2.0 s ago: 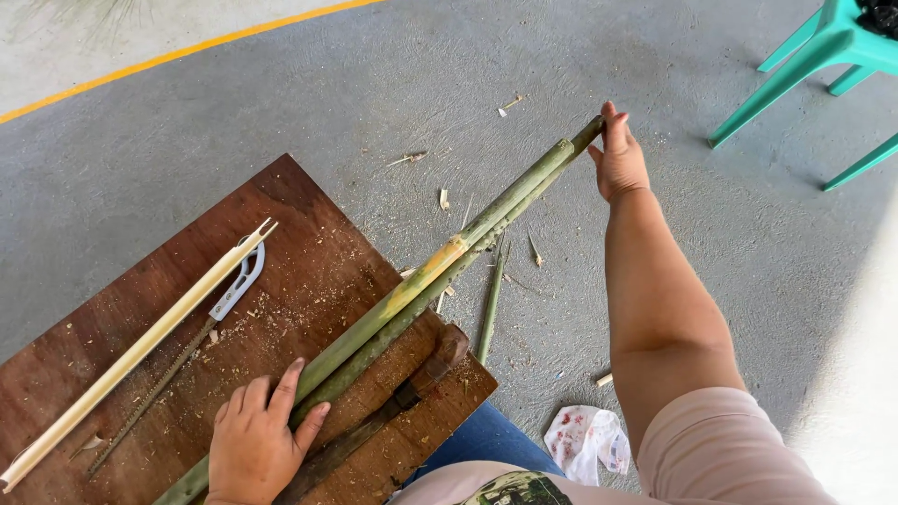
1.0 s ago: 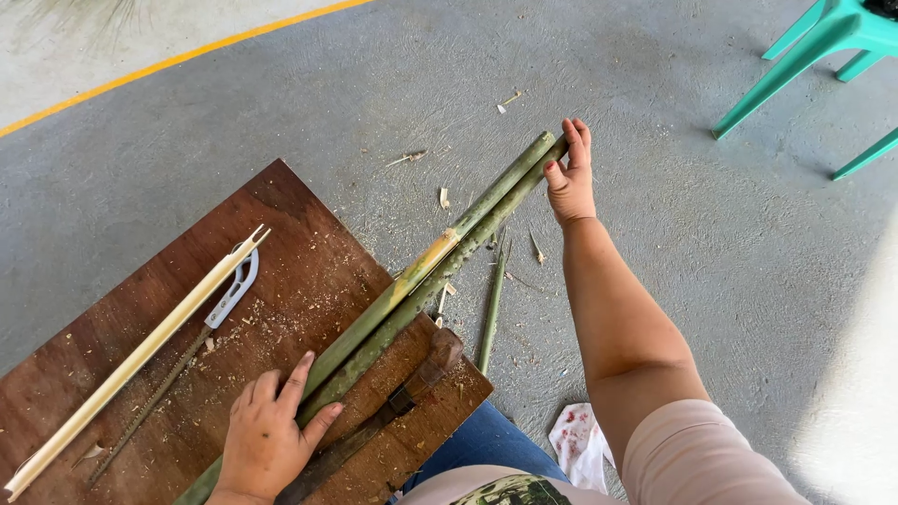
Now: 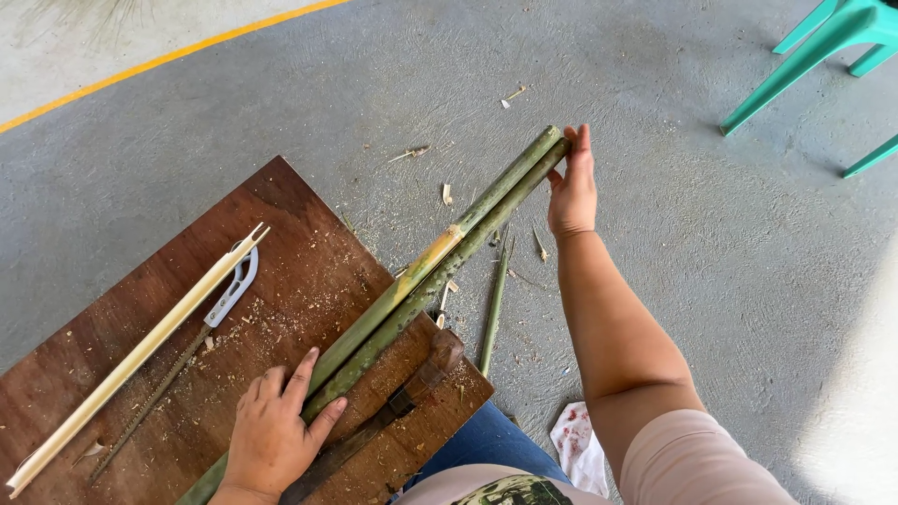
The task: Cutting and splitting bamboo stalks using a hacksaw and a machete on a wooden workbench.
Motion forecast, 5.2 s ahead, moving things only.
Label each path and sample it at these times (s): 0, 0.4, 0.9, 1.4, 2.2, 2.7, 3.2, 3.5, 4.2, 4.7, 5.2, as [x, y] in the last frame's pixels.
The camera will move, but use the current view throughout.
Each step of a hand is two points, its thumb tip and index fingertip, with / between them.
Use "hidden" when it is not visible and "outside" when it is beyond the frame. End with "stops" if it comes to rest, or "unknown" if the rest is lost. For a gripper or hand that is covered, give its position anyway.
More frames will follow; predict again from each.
shorter green bamboo stalk with yellow patch: [351, 337] [351, 338] [354, 344] [349, 353] [348, 353] [389, 301] [417, 270] [436, 261] [502, 193] [465, 196] [429, 186]
long green bamboo stalk: [334, 387] [335, 386] [330, 396] [328, 401] [275, 440] [285, 432] [293, 415] [312, 406] [293, 406] [288, 404] [303, 416]
left hand: [341, 402]/[311, 346] [342, 403]/[312, 345] [345, 403]/[318, 352] [345, 403]/[319, 358] [358, 387]/[335, 343] [422, 319]/[398, 275] [393, 348]/[354, 293] [289, 449]/[243, 413] [399, 342]/[358, 312] [389, 335]/[353, 298] [396, 327]/[367, 294]
right hand: [578, 153]/[581, 126] [614, 151]/[582, 124] [613, 130]/[562, 119] [620, 124]/[564, 121] [520, 131]/[535, 120] [441, 240]/[448, 203] [501, 190]/[514, 191] [532, 167]/[542, 166] [447, 237]/[434, 214] [402, 294]/[381, 270] [311, 284]/[299, 267]

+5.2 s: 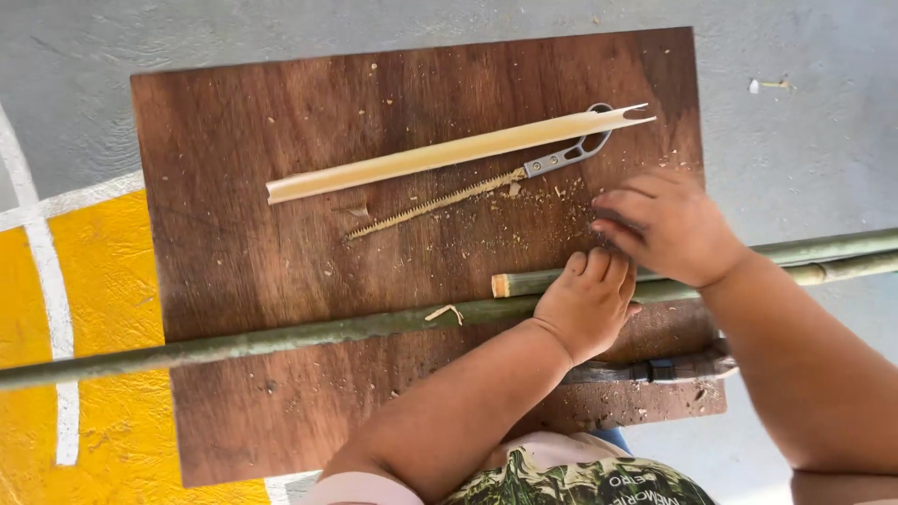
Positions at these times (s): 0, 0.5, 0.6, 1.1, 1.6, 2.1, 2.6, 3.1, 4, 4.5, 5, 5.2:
shorter green bamboo stalk with yellow patch: [828, 248] [872, 231] [885, 232] [884, 228] [864, 212] [854, 207] [848, 190] [862, 190] [862, 197] [823, 219] [709, 224] [615, 225]
long green bamboo stalk: [477, 311] [495, 305] [497, 307] [502, 309] [494, 303] [498, 295] [497, 290] [507, 297] [498, 310] [491, 314] [495, 305] [493, 304]
machete with wooden handle: [610, 372] [626, 362] [630, 369] [695, 495] [552, 346] [545, 329] [546, 318] [550, 322] [600, 470] [505, 408] stops
left hand: [632, 310]/[623, 261] [635, 295]/[634, 253] [635, 292]/[635, 261] [632, 299]/[632, 259] [627, 291]/[626, 249] [585, 323]/[585, 282] [576, 337]/[579, 292] [638, 291]/[641, 237] [628, 282]/[643, 239] [610, 303]/[607, 246] [456, 278]/[433, 258] [336, 299]/[322, 277]
right hand: [609, 229]/[614, 206] [673, 389]/[677, 337] [668, 385]/[672, 341] outside outside/[647, 466] [644, 497]/[630, 466] [627, 474]/[629, 474] [645, 493]/[638, 453] outside/[648, 468] [615, 345]/[632, 306] [627, 312]/[654, 260] [624, 315]/[651, 262]

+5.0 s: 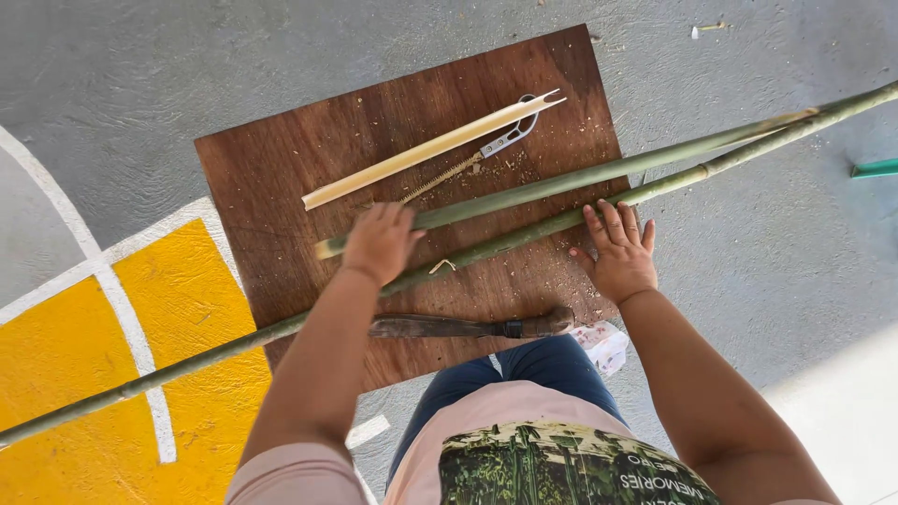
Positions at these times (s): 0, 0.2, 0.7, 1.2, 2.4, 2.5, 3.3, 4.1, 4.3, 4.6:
shorter green bamboo stalk with yellow patch: [617, 170] [550, 178] [467, 195] [447, 195] stops
long green bamboo stalk: [463, 258] [461, 257] [466, 256] [470, 260] [464, 263] [465, 263] [461, 258] [463, 255] [493, 256] [558, 245]
hacksaw with grey handle: [460, 167] [460, 167] [460, 167] [460, 167] [462, 163] [460, 161] [627, 221] [613, 290] [621, 295] [631, 297]
left hand: [424, 235]/[406, 222] [330, 262]/[317, 247] [284, 268]/[259, 239] [403, 289]/[390, 264] [406, 295]/[402, 273] [406, 295]/[402, 274] [404, 292]/[401, 273] [407, 288]/[405, 271] [439, 286]/[439, 268] [507, 270]/[509, 253]
right hand: [571, 252]/[589, 206] [569, 254]/[587, 208] [571, 255]/[595, 205] [574, 253]/[600, 208] [508, 163]/[516, 144] [509, 160]/[519, 146] [681, 274]/[662, 285] [659, 330]/[654, 344] [664, 336]/[657, 348] [649, 357]/[653, 349]

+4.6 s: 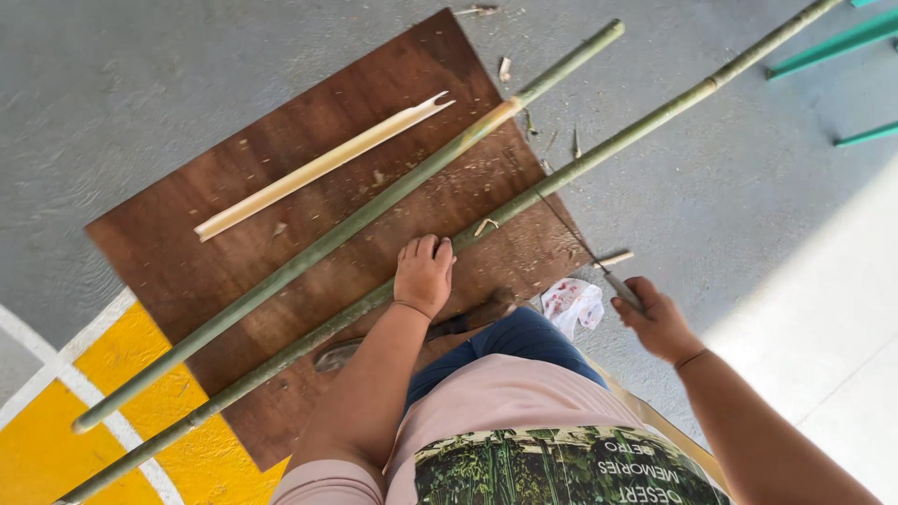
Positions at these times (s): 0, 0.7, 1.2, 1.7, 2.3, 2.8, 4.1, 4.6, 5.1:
long green bamboo stalk: [494, 220] [517, 196] [518, 192] [519, 193] [524, 197] stops
hacksaw with grey handle: [585, 248] [580, 262] [585, 272] [585, 272] [586, 281] [596, 268] [587, 258] [582, 249] [591, 256]
left hand: [451, 260]/[448, 243] [470, 227]/[469, 209] [473, 225]/[470, 209] [473, 226]/[469, 209] [507, 215]/[501, 196] [529, 206]/[516, 189] stops
right hand: [615, 303]/[619, 293] [614, 326]/[610, 294] [609, 335]/[610, 302] [616, 337]/[616, 304] [614, 340]/[611, 310] [634, 333]/[628, 302] [620, 319]/[614, 289] [612, 309]/[608, 279] [627, 317]/[621, 286]

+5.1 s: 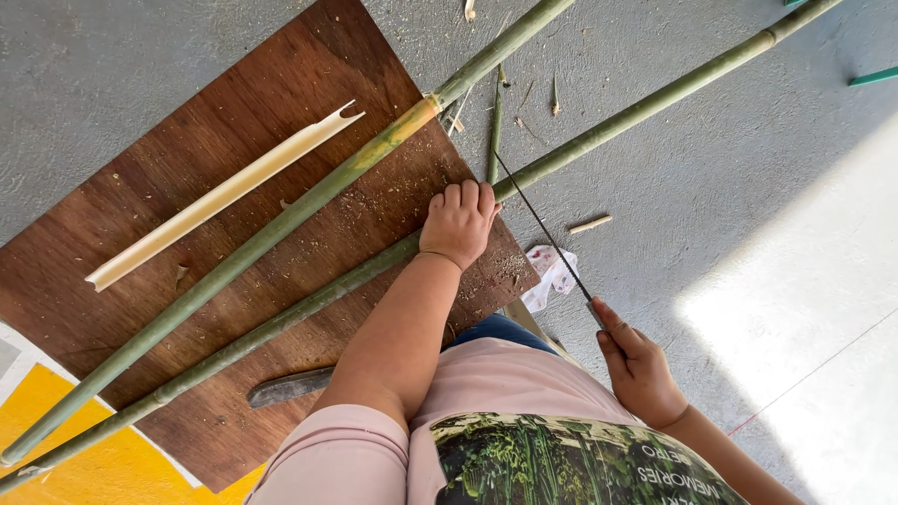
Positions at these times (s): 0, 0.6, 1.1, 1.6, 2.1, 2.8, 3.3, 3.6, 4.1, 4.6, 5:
hacksaw with grey handle: [567, 265] [565, 260] [563, 249] [561, 246] [558, 241] [561, 246] [561, 247] [549, 230] [546, 224] [543, 217] [538, 214]
right hand: [601, 337]/[598, 301] [597, 332]/[595, 296] [598, 324]/[595, 288] [595, 318]/[592, 284] [589, 313]/[586, 278] [592, 319]/[591, 283] [593, 318]/[591, 281] [577, 301]/[576, 265] [574, 294]/[573, 259] [573, 288]/[571, 253] [568, 282]/[566, 246]

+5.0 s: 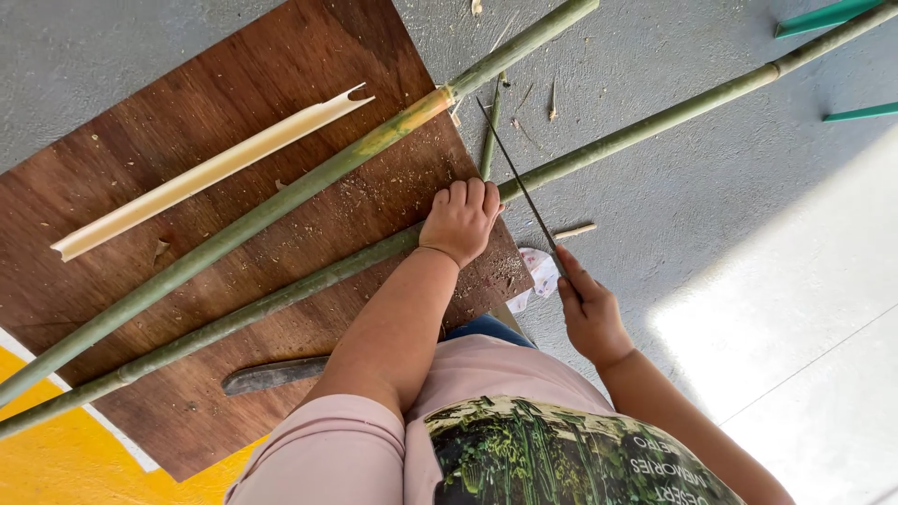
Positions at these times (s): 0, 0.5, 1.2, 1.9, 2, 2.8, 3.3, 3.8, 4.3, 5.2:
hacksaw with grey handle: [537, 216] [533, 208] [548, 230] [551, 235] [536, 207] [553, 241] [551, 238] [558, 257] [559, 258] [545, 236]
right hand: [562, 285]/[562, 250] [558, 279]/[559, 245] [574, 303]/[574, 268] [578, 304]/[577, 272] [562, 277]/[561, 244] [580, 312]/[577, 278] [575, 310]/[574, 274] [584, 323]/[582, 288] [587, 322]/[583, 287] [569, 301]/[567, 266]

